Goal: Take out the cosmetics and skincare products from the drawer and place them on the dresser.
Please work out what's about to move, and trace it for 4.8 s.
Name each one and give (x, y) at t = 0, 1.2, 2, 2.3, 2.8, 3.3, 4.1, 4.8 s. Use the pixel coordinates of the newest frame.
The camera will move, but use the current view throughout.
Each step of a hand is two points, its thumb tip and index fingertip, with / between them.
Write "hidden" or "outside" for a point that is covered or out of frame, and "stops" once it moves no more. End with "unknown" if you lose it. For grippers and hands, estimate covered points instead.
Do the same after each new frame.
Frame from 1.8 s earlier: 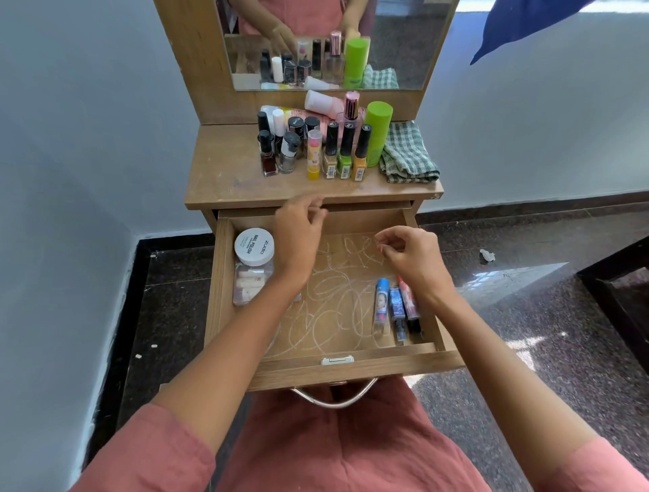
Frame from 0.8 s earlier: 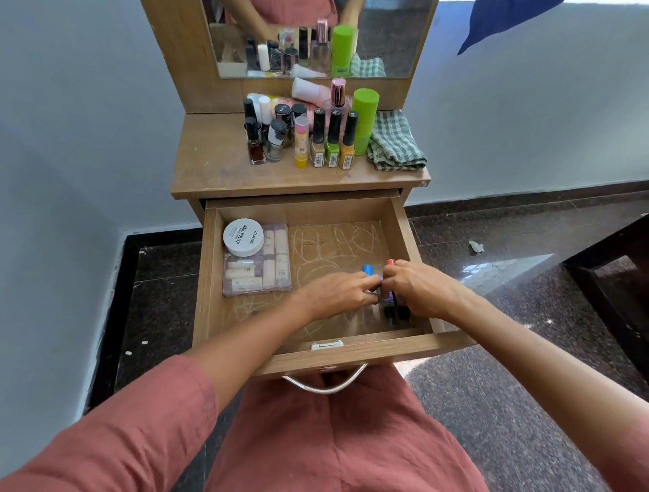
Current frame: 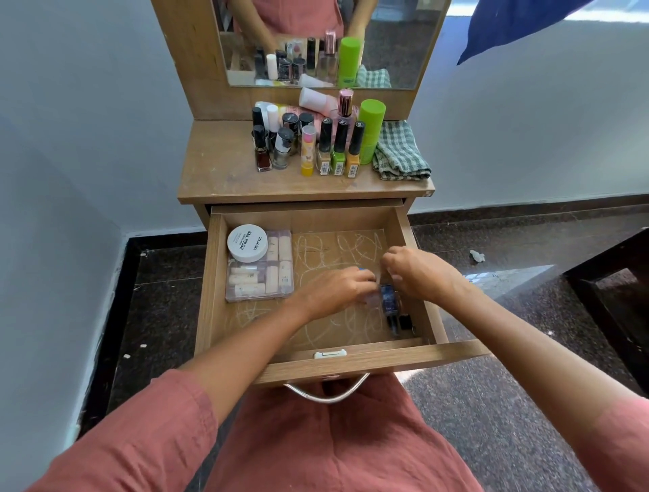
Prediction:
small blue spray bottle: (390, 305) (390, 305) (390, 305) (390, 305) (390, 305) (390, 295) (349, 250) (308, 205)
small amber vial with black cap: (405, 317) (405, 317) (405, 317) (405, 317) (405, 317) (401, 314) (396, 310) (344, 215)
left hand: (363, 301)/(374, 290) (278, 149)/(269, 129) (275, 150)/(264, 124) (283, 164)/(278, 141) (382, 308)/(397, 305) (382, 326)/(375, 332) (369, 296)/(379, 290) (299, 190)/(302, 173)
right hand: (390, 269)/(384, 265) (301, 146)/(293, 134) (301, 142)/(289, 113) (321, 170)/(315, 160) (396, 288)/(389, 288) (407, 299)/(392, 286) (403, 335)/(399, 297) (326, 223)/(326, 213)

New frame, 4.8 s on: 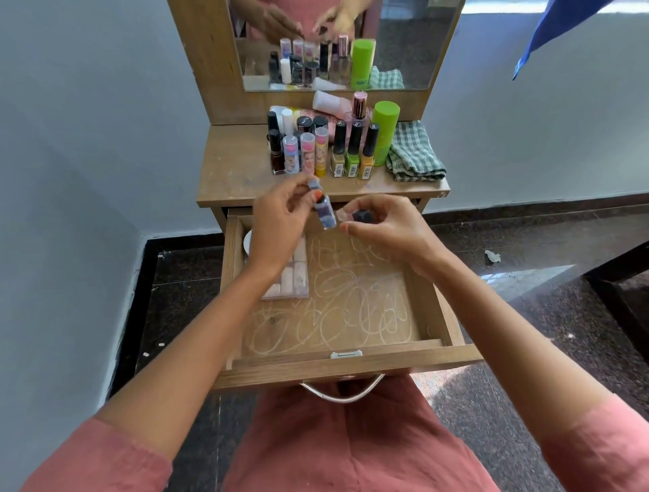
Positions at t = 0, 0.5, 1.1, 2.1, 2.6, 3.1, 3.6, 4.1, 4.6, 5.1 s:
small blue spray bottle: (323, 207) (265, 168) (270, 162) stops
small amber vial with black cap: (359, 216) (293, 174) (282, 174) stops
clear plastic compartment box: (290, 272) (290, 272) (290, 272) (290, 272) (279, 268) (285, 271) (293, 271) (305, 276) (305, 275) (219, 227)
round white jar: (248, 242) (248, 242) (248, 242) (248, 242) (248, 242) (264, 250) (267, 248) (291, 250) (284, 246) (197, 195)
left hand: (315, 192)/(318, 175) (258, 149)/(263, 134) (269, 172)/(267, 157) (267, 261)/(269, 245) (267, 287)/(271, 264) (279, 278)/(257, 251) (286, 250)/(255, 251) (296, 251)/(279, 256) (283, 245)/(280, 239) (190, 193)/(193, 191)
right hand: (342, 224)/(341, 215) (303, 182)/(299, 165) (285, 184)/(290, 169) (313, 250)/(312, 246) (292, 295)/(297, 273) (308, 294)/(313, 274) (302, 262)/(310, 258) (312, 259)/(322, 260) (316, 251)/(325, 248) (220, 251)/(241, 204)

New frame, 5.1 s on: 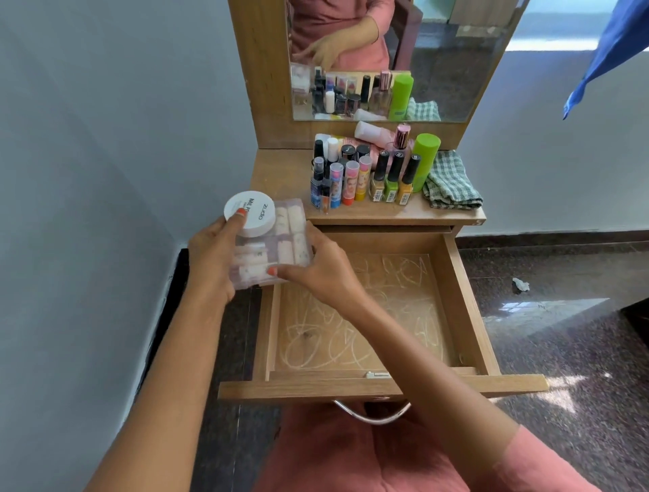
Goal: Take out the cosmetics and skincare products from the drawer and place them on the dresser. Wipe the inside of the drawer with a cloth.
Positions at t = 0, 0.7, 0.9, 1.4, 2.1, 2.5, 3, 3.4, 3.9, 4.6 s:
clear plastic compartment box: (269, 244) (271, 194) (277, 184) (280, 171) stops
round white jar: (249, 214) (255, 171) (265, 160) (267, 150) stops
green checkered cloth: (450, 182) (450, 182) (450, 182) (450, 182) (450, 182) (450, 182) (449, 178) (452, 178) (469, 214) (389, 299)
left hand: (244, 212)/(245, 210) (249, 169)/(245, 173) (256, 161)/(252, 158) (252, 174)/(263, 172) (268, 234)/(266, 218) (359, 245)/(363, 234) (441, 207)/(431, 194) (446, 202)/(432, 188) (434, 225)/(430, 223) (381, 286)/(377, 277)
right hand: (269, 267)/(289, 224) (281, 246)/(278, 223) (275, 243)/(275, 221) (286, 194)/(280, 172) (318, 246)/(320, 244) (390, 238)/(390, 231) (464, 183)/(473, 187) (461, 190)/(472, 203) (479, 217)/(491, 209) (396, 289)/(402, 285)

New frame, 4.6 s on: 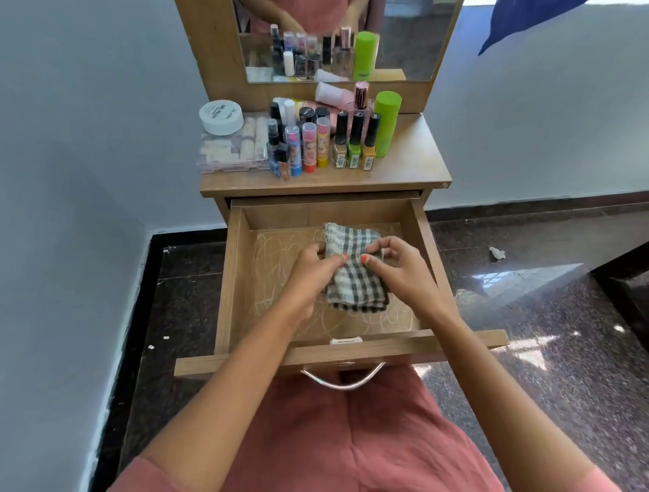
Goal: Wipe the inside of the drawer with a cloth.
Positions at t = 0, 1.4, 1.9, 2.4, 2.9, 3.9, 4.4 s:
green checkered cloth: (354, 268) (346, 259) (360, 249) (289, 252) (317, 245) (392, 291) (383, 244)
left hand: (346, 254)/(343, 246) (242, 232)/(233, 209) (253, 236)/(233, 209) stops
right hand: (361, 257)/(366, 252) (335, 271)/(341, 239) (333, 251)/(350, 224) (269, 260)/(266, 231) (302, 254)/(299, 228) (393, 299)/(392, 268) (368, 252)/(375, 224)

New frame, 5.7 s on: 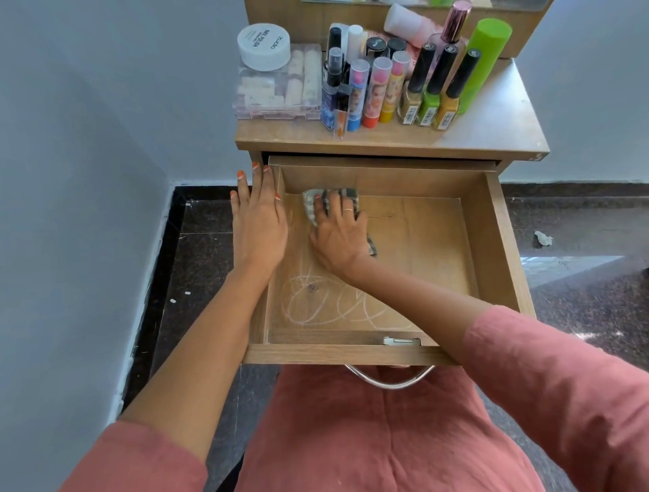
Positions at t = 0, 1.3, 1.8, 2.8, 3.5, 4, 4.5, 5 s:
green checkered cloth: (335, 215) (315, 241) (321, 253) (341, 300) (319, 276) (307, 302) (310, 284) (310, 293)
right hand: (313, 222)/(323, 190) (314, 260)/(300, 232) (314, 260)/(289, 245) (353, 310)/(321, 325) (309, 288)/(301, 265) (310, 317)/(297, 325) (317, 297)/(298, 294) (325, 307)/(295, 316)

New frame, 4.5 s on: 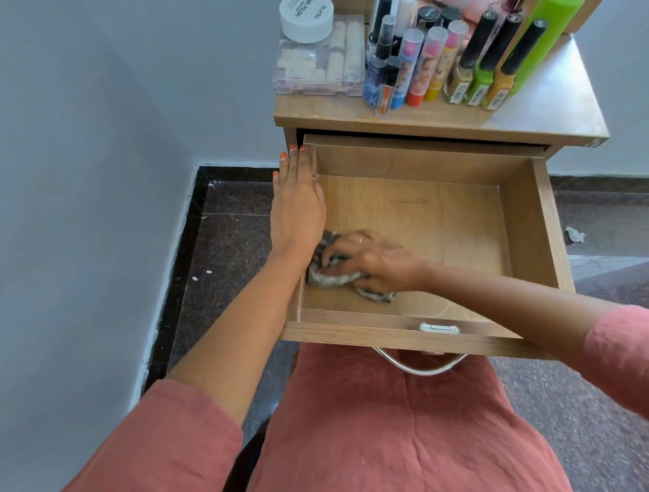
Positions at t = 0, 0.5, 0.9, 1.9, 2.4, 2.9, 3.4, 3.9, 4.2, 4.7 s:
green checkered cloth: (340, 267) (339, 275) (369, 283) (373, 283) (395, 220) (376, 266) (397, 245) (458, 291) (452, 290) (410, 288)
right hand: (347, 280)/(327, 275) (353, 290)/(323, 298) (386, 300)/(353, 309) (379, 301)/(354, 302) (387, 240)/(371, 213) (381, 284)/(353, 270) (389, 257)/(370, 249) (460, 309)/(441, 314) (456, 308)/(437, 317) (416, 302)/(393, 310)

